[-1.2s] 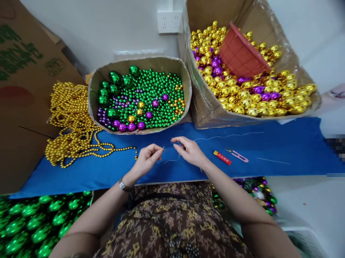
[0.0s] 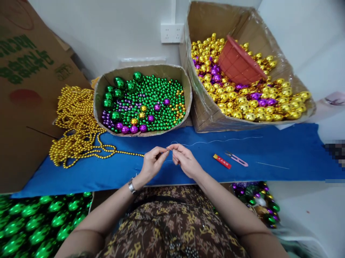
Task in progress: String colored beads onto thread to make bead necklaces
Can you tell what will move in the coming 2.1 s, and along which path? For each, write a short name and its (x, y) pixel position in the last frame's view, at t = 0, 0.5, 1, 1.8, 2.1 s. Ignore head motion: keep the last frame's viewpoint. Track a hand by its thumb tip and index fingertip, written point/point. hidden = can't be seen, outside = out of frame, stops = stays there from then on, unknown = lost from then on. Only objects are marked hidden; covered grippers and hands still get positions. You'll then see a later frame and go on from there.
left hand: (168, 152)/(168, 152) (171, 152)/(169, 154) (173, 156)/(170, 160) (168, 153)/(172, 154) (172, 150)/(171, 155)
right hand: (173, 149)/(168, 149) (171, 155)/(167, 149) (172, 151)/(169, 151) (173, 152)/(171, 154) (176, 146)/(176, 148)

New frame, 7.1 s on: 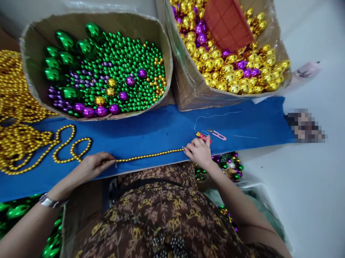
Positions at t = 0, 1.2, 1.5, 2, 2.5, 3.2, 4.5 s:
long gold bead strand: (49, 147) (42, 151) (33, 149) (13, 145) (42, 143) outside (72, 144)
short gold bead strand on thread: hidden hidden hidden (165, 122) (230, 110) (233, 111) (241, 111)
pink thread snips: (218, 135) (218, 135) (218, 135) (218, 135) (218, 135) (160, 133) (215, 166)
left hand: (115, 161)/(115, 162) (110, 156)/(112, 155) (116, 142)/(115, 145) (106, 143)/(105, 146) (97, 133)/(97, 134) (97, 133)/(97, 136) (208, 143)/(212, 147)
right hand: (185, 147)/(188, 148) (183, 141)/(187, 143) (179, 128)/(176, 123) (169, 130)/(167, 130) (226, 122)/(224, 119) (161, 135)/(161, 128) (203, 172)/(205, 170)

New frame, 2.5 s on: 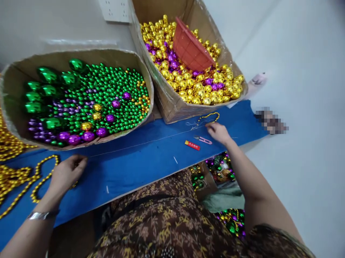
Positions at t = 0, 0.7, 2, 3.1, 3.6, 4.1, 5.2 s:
long gold bead strand: (24, 183) outside outside stops
short gold bead strand on thread: (209, 118) (210, 120) (218, 118) (220, 119) (235, 119) (178, 143) (180, 140)
pink thread snips: (204, 140) (151, 148) (203, 172) (219, 167) (219, 150) (213, 149) (213, 149)
long beading needle: (228, 138) (228, 138) (228, 138) (228, 138) (228, 138) (234, 136) (162, 148)
left hand: (86, 159)/(85, 161) (86, 159)/(86, 163) (194, 151)/(199, 153) (212, 160)/(213, 162) (209, 142)/(207, 144) (139, 131)/(140, 130) (156, 148)/(157, 146)
right hand: (209, 128)/(207, 126) (152, 150)/(152, 143) (193, 179)/(196, 177) (220, 169)/(218, 166) (218, 152)/(219, 147) (223, 139)/(219, 136) (168, 152)/(163, 151)

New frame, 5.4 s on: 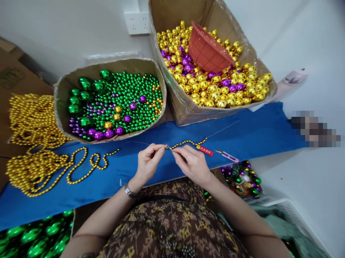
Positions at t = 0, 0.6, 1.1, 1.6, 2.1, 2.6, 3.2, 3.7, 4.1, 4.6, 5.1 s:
short gold bead strand on thread: (187, 143) (186, 142) (186, 142) (186, 142) (172, 148) (181, 143) (193, 137) stops
long beading needle: (170, 149) (170, 149) (169, 149) (168, 150) (166, 149) (187, 116) (173, 120) (156, 134) (153, 137) stops
small green bead: hidden hidden hidden hidden hidden hidden hidden (133, 120) (131, 125) (130, 127) (132, 129)
left hand: (164, 149)/(167, 147) (164, 149)/(166, 146) (164, 149)/(166, 146) (165, 146)/(166, 147) (152, 143)/(152, 146) (142, 150)/(142, 153) (139, 128)/(143, 126) (132, 120)/(136, 117) (128, 123)/(131, 121) (127, 123)/(131, 123) (128, 124)/(134, 125)
right hand: (175, 153)/(171, 153) (175, 153)/(170, 153) (173, 153)/(169, 154) (169, 154)/(165, 154) (173, 147)/(169, 148) (184, 121)/(180, 123) (183, 85)/(166, 84) (166, 141)/(161, 140) (164, 145)/(159, 143) stops

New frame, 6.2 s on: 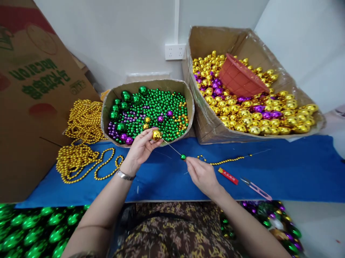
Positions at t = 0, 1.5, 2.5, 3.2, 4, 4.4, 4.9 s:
long beading needle: (174, 148) (189, 144) (171, 160) (174, 157) (169, 155) stops
small green bead: (183, 157) (197, 155) (178, 164) (181, 161) (174, 158) stops
large gold bead: (157, 135) (191, 147) (173, 162) (176, 159) (171, 157) stops
left hand: (154, 131)/(157, 128) (159, 118)/(161, 119) (125, 101)/(117, 100) (171, 91)/(170, 90) (157, 108)/(154, 102) (136, 103)/(135, 101) (150, 121)/(153, 117)
right hand: (188, 162)/(183, 160) (199, 159)/(195, 159) (182, 166)/(177, 167) (184, 163)/(179, 164) (178, 159)/(174, 161) stops

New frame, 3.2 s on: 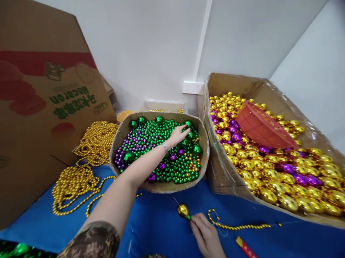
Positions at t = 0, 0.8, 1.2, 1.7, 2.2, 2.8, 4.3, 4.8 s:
long beading needle: (181, 207) (176, 202) (175, 203) (175, 205) (174, 206) (172, 209) (173, 212) (171, 212)
small green bead: (189, 217) (181, 209) (181, 210) (181, 212) (181, 214) (179, 217) (179, 220) (178, 220)
large gold bead: (183, 211) (177, 204) (176, 205) (176, 208) (176, 210) (174, 211) (175, 215) (173, 214)
left hand: (187, 127)/(185, 125) (169, 139)/(166, 132) (149, 131)/(149, 128) (160, 155)/(163, 150) (148, 153)/(148, 150) (141, 162)/(141, 150) (164, 167)/(166, 154) (143, 158)/(142, 153)
right hand: (193, 222)/(186, 220) (185, 212)/(180, 213) (185, 213)/(179, 213) (184, 216)/(179, 216) (184, 218)/(179, 218) (183, 220)/(177, 222) (181, 223)/(177, 225) (180, 223)/(176, 225)

